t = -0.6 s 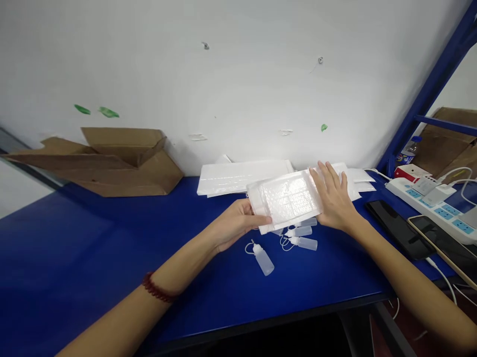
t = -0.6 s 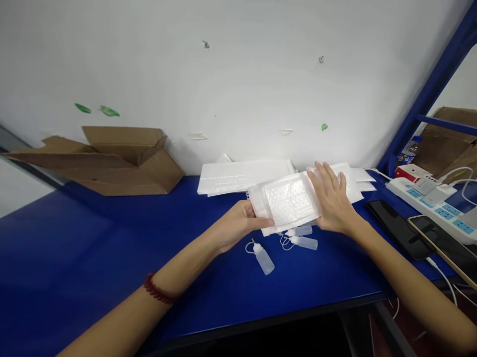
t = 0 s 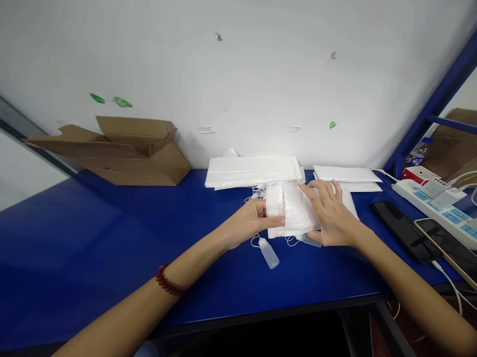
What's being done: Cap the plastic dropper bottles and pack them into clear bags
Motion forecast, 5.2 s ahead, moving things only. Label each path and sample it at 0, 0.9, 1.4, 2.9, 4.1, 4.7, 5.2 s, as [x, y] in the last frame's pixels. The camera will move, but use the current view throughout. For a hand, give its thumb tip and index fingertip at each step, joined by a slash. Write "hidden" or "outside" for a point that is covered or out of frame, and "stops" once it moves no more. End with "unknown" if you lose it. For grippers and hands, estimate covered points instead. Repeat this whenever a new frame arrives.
white bubble mailer bag: [294, 208] [304, 202] [299, 205] [304, 206] [310, 191] [301, 207] [298, 218]
translucent plastic dropper bottle: [269, 254] [274, 248] [277, 205] hidden hidden hidden hidden
translucent plastic dropper bottle: [310, 241] [310, 241] [310, 241] [310, 241] [312, 228] [284, 210] hidden
left hand: [289, 224]/[289, 221] [269, 251]/[271, 247] [273, 213]/[275, 217] [282, 216]/[294, 216] [286, 234]/[286, 240] [273, 213]/[272, 218] [283, 220]/[280, 233]
right hand: [307, 228]/[298, 185] [317, 214]/[307, 192] [315, 217]/[305, 195] [313, 214]/[302, 195] [319, 202]/[314, 183] [315, 213]/[303, 197] [303, 221]/[292, 210]

